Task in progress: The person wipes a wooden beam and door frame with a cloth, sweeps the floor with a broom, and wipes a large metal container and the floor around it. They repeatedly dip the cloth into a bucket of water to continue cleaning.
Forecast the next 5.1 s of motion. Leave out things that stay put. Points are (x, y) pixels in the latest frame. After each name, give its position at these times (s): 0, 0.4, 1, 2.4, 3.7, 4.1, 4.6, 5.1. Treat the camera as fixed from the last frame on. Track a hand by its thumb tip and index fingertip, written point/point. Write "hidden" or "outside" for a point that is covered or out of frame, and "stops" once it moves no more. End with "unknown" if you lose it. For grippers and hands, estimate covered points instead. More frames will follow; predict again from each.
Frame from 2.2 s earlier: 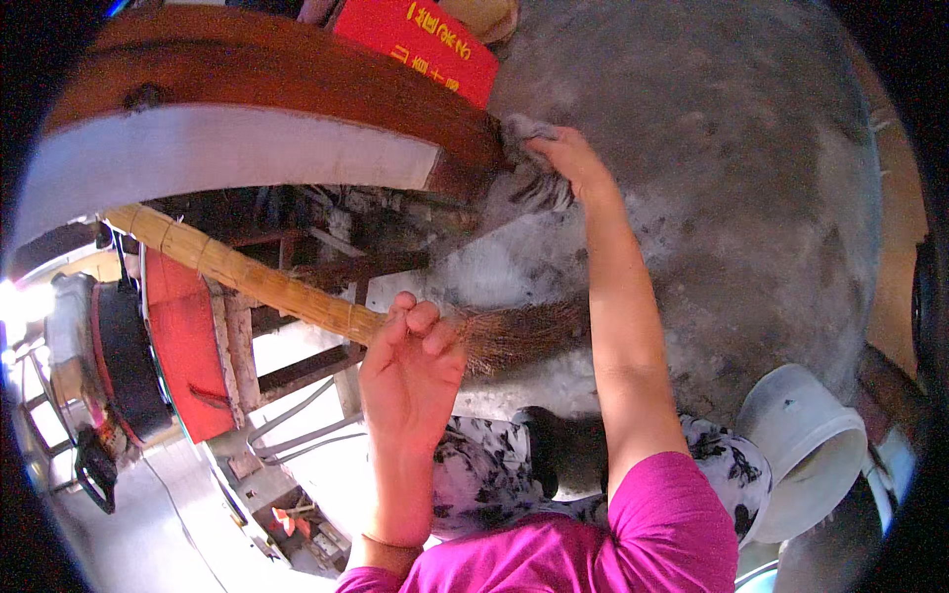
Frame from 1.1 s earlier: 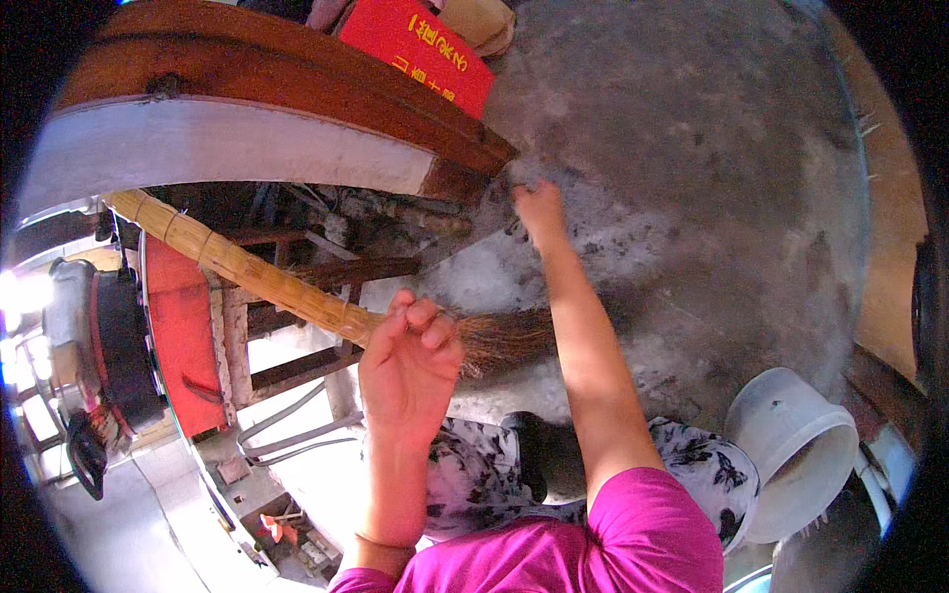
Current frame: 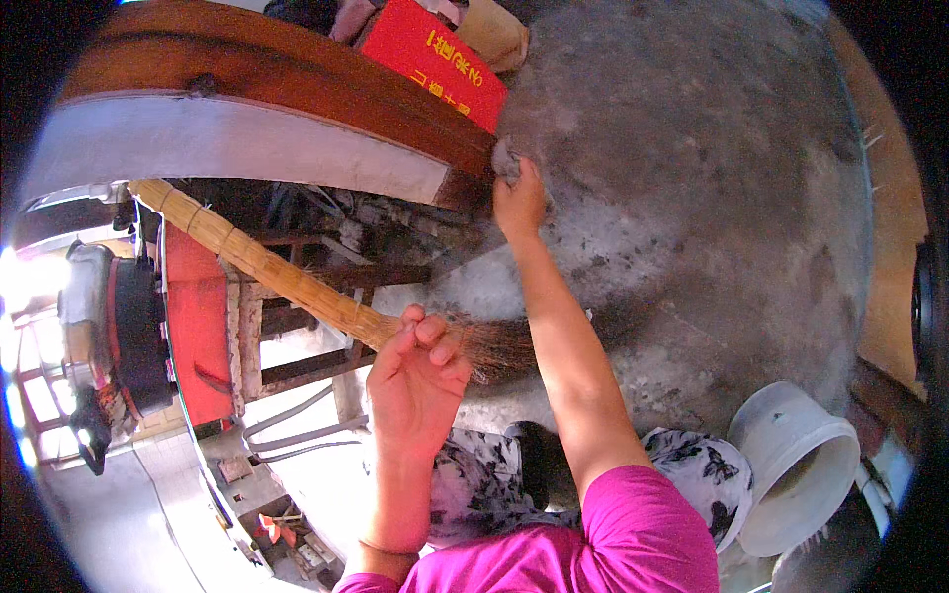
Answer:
gray cleaning cloth: (507, 160) (471, 168) (437, 151) (494, 133) hidden (497, 100) (474, 31) outside
left hand: (405, 331)/(412, 312) (401, 339)/(409, 319) (408, 327)/(417, 308) (440, 311)/(442, 299) (435, 256)/(437, 244) (447, 252)/(451, 240) (438, 245)/(440, 236) (426, 248)/(427, 238)
right hand: (499, 176)/(517, 158) (459, 187)/(486, 170) (431, 177)/(456, 155) (477, 123)/(500, 103) unknown

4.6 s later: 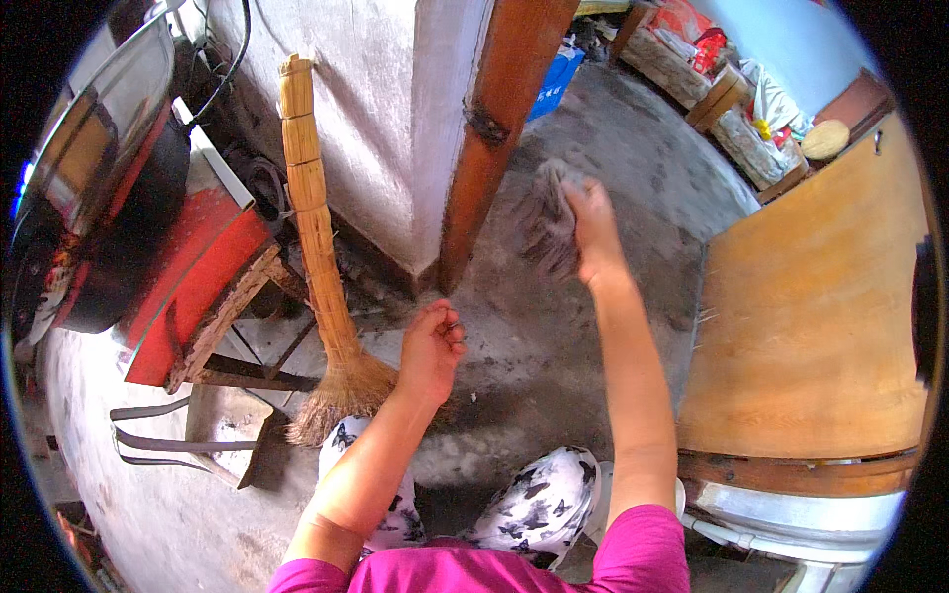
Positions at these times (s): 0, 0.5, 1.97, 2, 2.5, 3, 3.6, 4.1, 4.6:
gray cleaning cloth: (552, 215) (525, 141) (598, 22) (585, 38) (607, 82) hidden hidden hidden hidden
right hand: (566, 178)/(558, 176) (513, 164)/(527, 143) (564, 44)/(602, 23) (553, 61)/(599, 37) (578, 118)/(620, 78) unknown

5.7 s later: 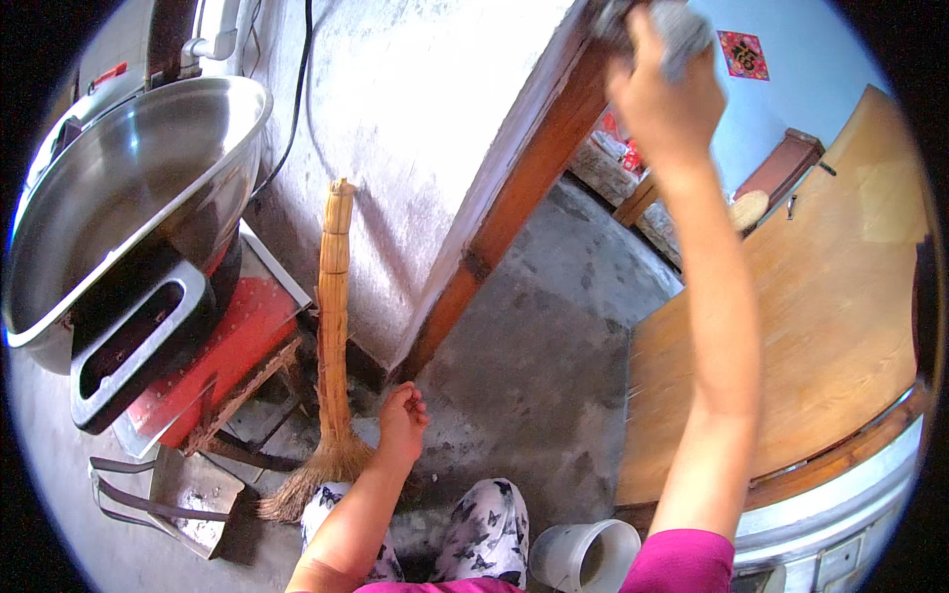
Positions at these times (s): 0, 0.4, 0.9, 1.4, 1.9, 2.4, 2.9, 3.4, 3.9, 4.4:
gray cleaning cloth: (663, 30) (543, 208) (493, 270) (537, 201) (462, 311) (431, 360) (429, 367) (444, 335) (424, 386) (396, 395)
left hand: (407, 389)/(409, 384) (401, 396)/(401, 389) (401, 402)/(402, 396) (397, 400)/(398, 393) (388, 403)/(387, 397) (385, 409)/(384, 403) (381, 414)/(382, 409) (380, 426)/(382, 419) (373, 428)/(374, 420) (382, 409)/(374, 397)
right hand: (621, 56)/(633, 14) (531, 229)/(519, 195) (488, 288)/(477, 268) (512, 223)/(512, 194) (452, 330)/(450, 311) (422, 371)/(431, 349) (419, 380)/(428, 361) (432, 357)/(428, 334) (414, 398)/(412, 374) (394, 403)/(408, 382)

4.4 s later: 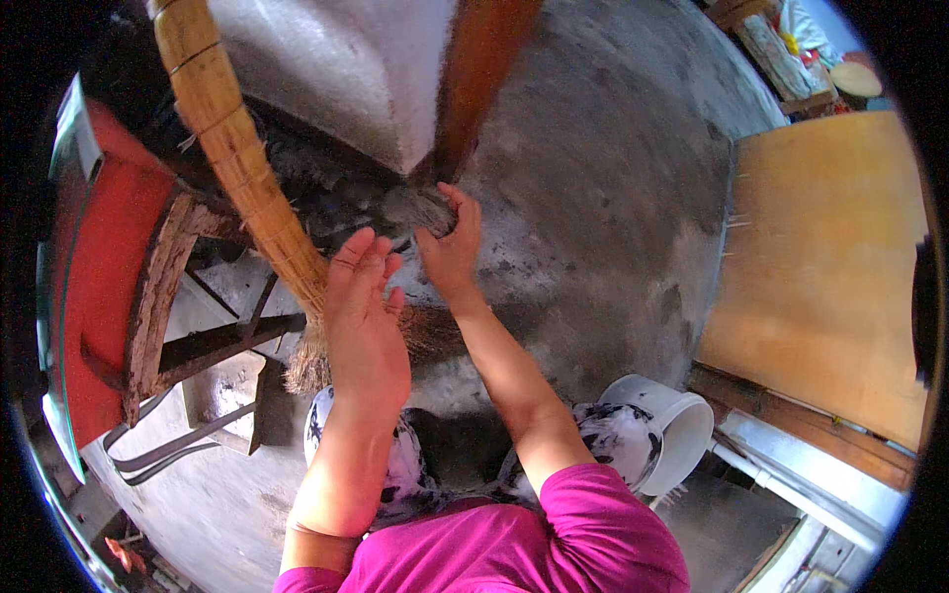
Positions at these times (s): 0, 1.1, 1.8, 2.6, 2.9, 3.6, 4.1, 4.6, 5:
gray cleaning cloth: (420, 212) (334, 398) (554, 478) (598, 524) (576, 543) (320, 572) (297, 538) (253, 530) (245, 502)
straw broom: (282, 237) (318, 207) (658, 169) (630, 297) (696, 289) (554, 311) (594, 260) (497, 450) (444, 420)
left hand: (369, 259)/(365, 233) (378, 418)/(273, 440) (522, 461)/(523, 430) (608, 527)/(609, 501) (608, 545)/(601, 518) (332, 552)/(291, 529) (301, 523)/(282, 515) (220, 502)/(211, 495) (206, 477)/(190, 467)
right hand: (419, 223)/(437, 190) (324, 309)/(295, 268) (610, 179)/(622, 168) (601, 303)/(613, 287) (703, 269)/(719, 246) (485, 366)/(497, 313) (545, 319)/(546, 279) (485, 482)/(484, 460) (426, 447)/(412, 430)

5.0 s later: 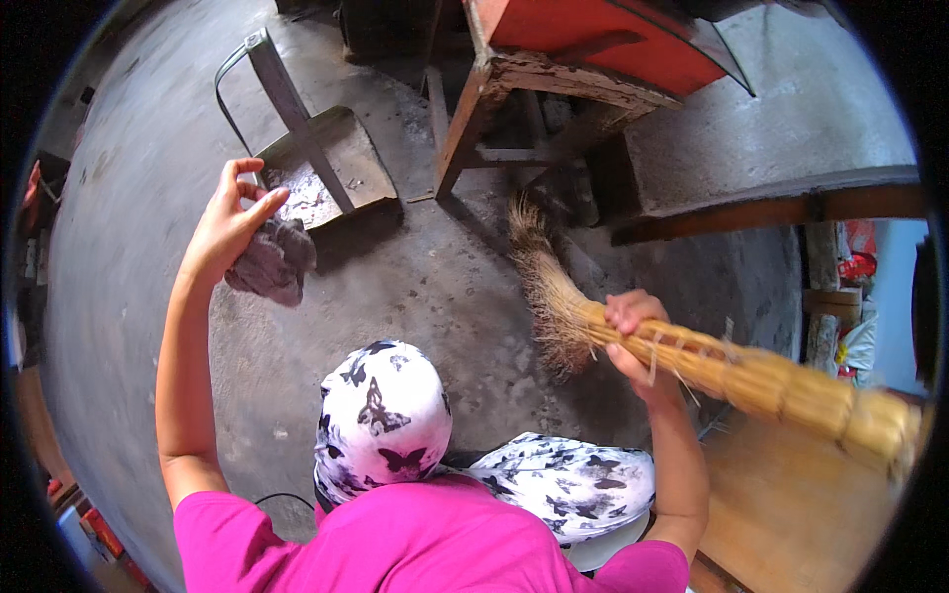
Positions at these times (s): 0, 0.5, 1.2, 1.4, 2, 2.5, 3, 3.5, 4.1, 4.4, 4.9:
gray cleaning cloth: (271, 261) (270, 251) (242, 165) (230, 178) (258, 225) (264, 229) (241, 239) (252, 225) (286, 155) (274, 149) (259, 179)
straw broom: (645, 344) (608, 220) (679, 371) (671, 376) (572, 378) (538, 358) (600, 360) (450, 267) (587, 240) (561, 255) (598, 193)
metal dustpan with long handle: (319, 168) (319, 168) (312, 178) (305, 185) (310, 227) (309, 227) (285, 241) (286, 238) (323, 162) stops
left hand: (282, 193)/(261, 169) (283, 177)/(257, 158) (228, 107)/(225, 108) (213, 123)/(216, 122) (256, 153)/(256, 130) (256, 162)/(252, 133) (232, 172)/(228, 153) (245, 153)/(237, 139) (266, 94)/(260, 92) (253, 88)/(252, 88) (218, 138)/(207, 129)
right hand: (611, 354)/(631, 332) (573, 253)/(585, 228) (689, 382)/(715, 365) (669, 382)/(694, 365) (530, 382)/(555, 359) (589, 410)/(630, 382) (560, 375)/(577, 347) (413, 309)/(422, 276) (694, 252)/(691, 222) (629, 244)/(627, 207) (620, 170)/(632, 150)

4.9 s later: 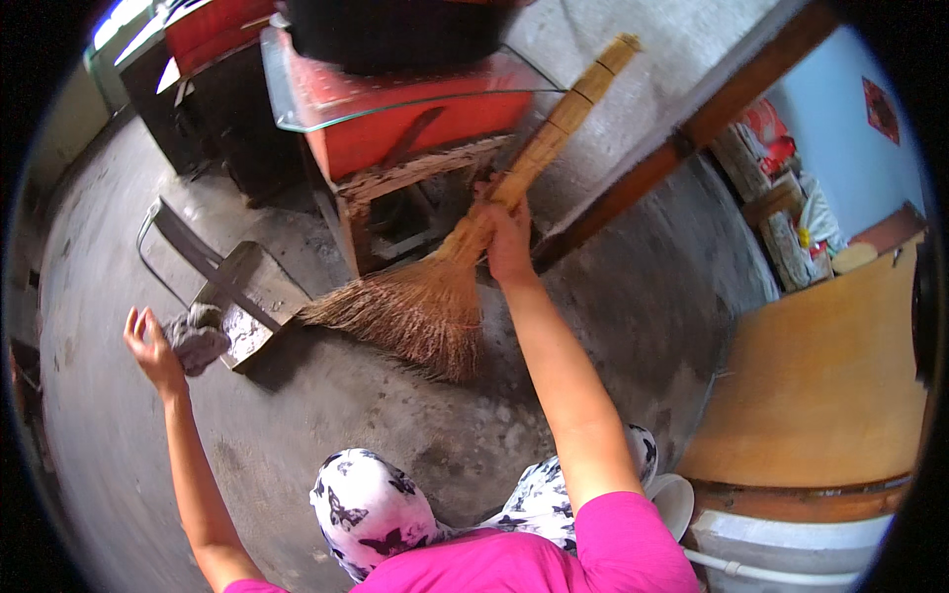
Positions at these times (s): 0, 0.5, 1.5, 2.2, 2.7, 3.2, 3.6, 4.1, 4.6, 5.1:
gray cleaning cloth: (197, 338) (342, 381) (483, 339) (754, 104) (698, 141) (714, 346) hidden (807, 501) hidden (878, 491)
straw broom: (472, 237) (497, 220) stops
left hand: (150, 313)/(139, 307) (282, 315)/(298, 304) (424, 276)/(440, 271) (572, 396)/(572, 379) (532, 379)/(535, 375) (518, 377)/(518, 377) (505, 359)/(504, 358) (496, 359)/(491, 357) (492, 346)/(488, 344) (496, 344)/(491, 342)
right hand: (489, 204)/(495, 178) (523, 201)/(534, 163) (518, 333)/(537, 216) (745, 102)/(766, 98) (687, 147)/(715, 145) (713, 347)/(732, 340) unknown

